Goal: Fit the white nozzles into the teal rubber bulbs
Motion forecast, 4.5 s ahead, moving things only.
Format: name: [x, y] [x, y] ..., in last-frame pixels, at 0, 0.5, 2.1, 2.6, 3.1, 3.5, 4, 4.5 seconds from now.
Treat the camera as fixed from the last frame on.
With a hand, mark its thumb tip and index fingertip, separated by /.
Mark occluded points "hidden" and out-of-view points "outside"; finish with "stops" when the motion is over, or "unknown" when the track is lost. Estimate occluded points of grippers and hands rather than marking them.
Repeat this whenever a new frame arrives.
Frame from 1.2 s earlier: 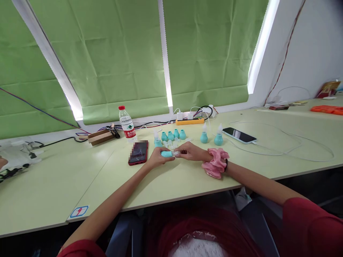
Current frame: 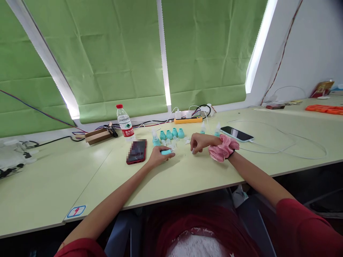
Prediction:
teal rubber bulb: [166, 152] [165, 152] hidden [195, 133] stops
translucent white nozzle base: [174, 149] [172, 149] [174, 146] [195, 127] stops
white nozzle tip: [193, 151] [177, 147] [177, 143] [195, 123] stops
translucent white nozzle base: hidden hidden hidden hidden hidden [179, 142] [175, 155] [175, 153]
left hand: [174, 155]/[172, 154] [174, 153]/[174, 148] [174, 151]/[173, 141] [170, 156]/[174, 148] [165, 154]/[169, 155] [164, 152]/[167, 147] [167, 152]/[167, 153] [173, 153]/[174, 151]
right hand: [194, 155]/[193, 152] [182, 148]/[177, 145] [177, 141]/[179, 144] unknown

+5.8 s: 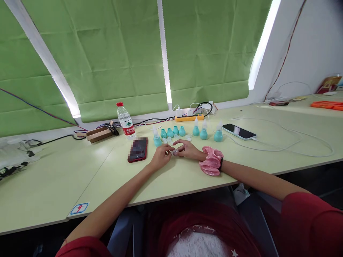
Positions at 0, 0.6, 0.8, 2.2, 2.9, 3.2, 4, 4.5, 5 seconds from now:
teal rubber bulb: [182, 131] [182, 131] [182, 131] [182, 147] [183, 147] [182, 149] [182, 152] [183, 150] [184, 149]
translucent white nozzle base: [175, 152] [172, 150] [171, 144] [171, 145] [172, 147] [172, 147] [173, 152] [175, 150] [174, 147]
left hand: [170, 153]/[177, 151] [175, 150]/[176, 145] [170, 146]/[170, 144] [171, 146]/[171, 142] [173, 150]/[172, 146] [173, 148]/[171, 144] [175, 154]/[172, 159] [178, 152]/[176, 155] [177, 151]/[177, 146]
right hand: [175, 155]/[174, 146] [173, 154]/[174, 149] [174, 146]/[174, 140] [181, 152]/[177, 148] [179, 151]/[180, 149] [180, 153]/[180, 151] [182, 155]/[181, 153] stops

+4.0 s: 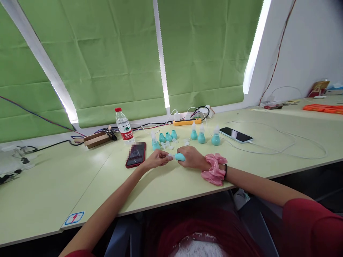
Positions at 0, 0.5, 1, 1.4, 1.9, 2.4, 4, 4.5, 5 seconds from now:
teal rubber bulb: [180, 157] [181, 154] [182, 154] [183, 152] [192, 139] [183, 150] [186, 151] [183, 141] [181, 134]
translucent white nozzle base: [171, 157] [173, 155] [172, 152] [174, 149] [187, 132] [176, 149] [176, 146] [179, 136] [181, 128]
white nozzle tip: hidden hidden hidden hidden hidden [169, 145] [173, 144] [177, 133] [181, 124]
left hand: [173, 159]/[171, 164] [176, 157]/[174, 160] [175, 156]/[175, 150] [172, 145]/[174, 143] [175, 148]/[177, 146] [167, 143]/[167, 142] [170, 143]/[173, 141] [177, 155]/[176, 146] [178, 146]/[172, 143]
right hand: [180, 160]/[180, 158] [178, 161]/[180, 159] [178, 161]/[182, 158] [177, 157]/[180, 156] [185, 134]/[182, 133] [180, 154]/[180, 155] [177, 144]/[179, 151] unknown

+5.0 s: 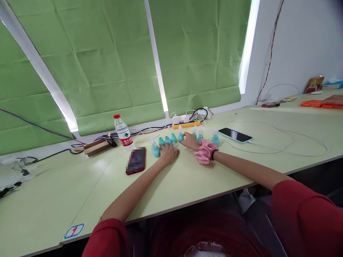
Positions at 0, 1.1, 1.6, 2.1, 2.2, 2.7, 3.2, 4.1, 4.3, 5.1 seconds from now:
teal rubber bulb: [195, 136] [190, 144] [193, 142] [186, 141] stops
translucent white nozzle base: hidden hidden [191, 136] [185, 134] stops
white nozzle tip: hidden hidden [191, 131] [185, 130] stops
left hand: [178, 150]/[172, 147] [182, 153]/[184, 152] [186, 153]/[187, 150] [185, 155]/[187, 149] [180, 158]/[181, 150] [173, 161]/[174, 148] [173, 163]/[172, 155] [167, 160]/[168, 161] [167, 158]/[168, 158] [168, 157]/[169, 155]

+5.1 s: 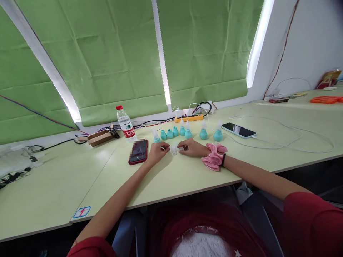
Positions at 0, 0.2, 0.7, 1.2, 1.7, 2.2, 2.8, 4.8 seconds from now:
translucent white nozzle base: [174, 149] [177, 149] [177, 150] [178, 149] [177, 148] [177, 148] [177, 148] [165, 143]
left hand: [170, 149]/[171, 147] [174, 151]/[175, 148] [176, 151]/[176, 148] [175, 149]/[177, 145] [175, 150]/[178, 145] [177, 153]/[178, 144] [178, 153]/[180, 147] [168, 142]/[169, 139]
right hand: [181, 152]/[178, 150] [181, 152]/[178, 149] [179, 152]/[178, 148] [179, 151]/[178, 147] [178, 149]/[178, 146] [178, 148]/[178, 145] [178, 148]/[178, 146] [175, 132]/[176, 129]

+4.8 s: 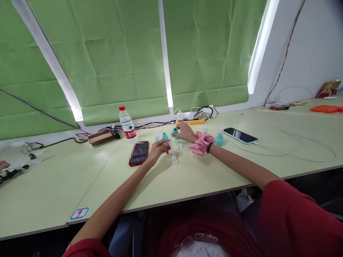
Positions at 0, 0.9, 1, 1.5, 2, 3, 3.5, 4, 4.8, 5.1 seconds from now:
teal rubber bulb: [175, 133] [184, 150] [184, 151] [186, 149] [187, 143] [193, 139] [187, 148] [188, 141] [197, 140] [203, 133]
translucent white nozzle base: [166, 145] [176, 152] [176, 152] [178, 150] [180, 141] [186, 138] [181, 147] [182, 141] [186, 132] [192, 127]
white nozzle tip: [175, 161] [175, 161] [175, 161] [175, 161] [173, 157] [171, 143] [176, 147] [178, 140] [182, 130] [189, 124]
left hand: [170, 144]/[171, 142] [177, 153]/[180, 151] [178, 154]/[181, 151] [181, 153]/[183, 145] [173, 161]/[177, 155] [172, 144]/[172, 139] [174, 146]/[177, 145] [179, 142]/[180, 138] [185, 133]/[184, 129] [192, 124]/[189, 123]
right hand: [176, 134]/[178, 132] [186, 151]/[184, 150] [185, 153]/[183, 151] [182, 154]/[182, 154] [181, 146]/[185, 146] [188, 142]/[191, 142] [185, 150]/[188, 150] [183, 144]/[187, 145] [185, 142]/[191, 141] [189, 130]/[190, 133]

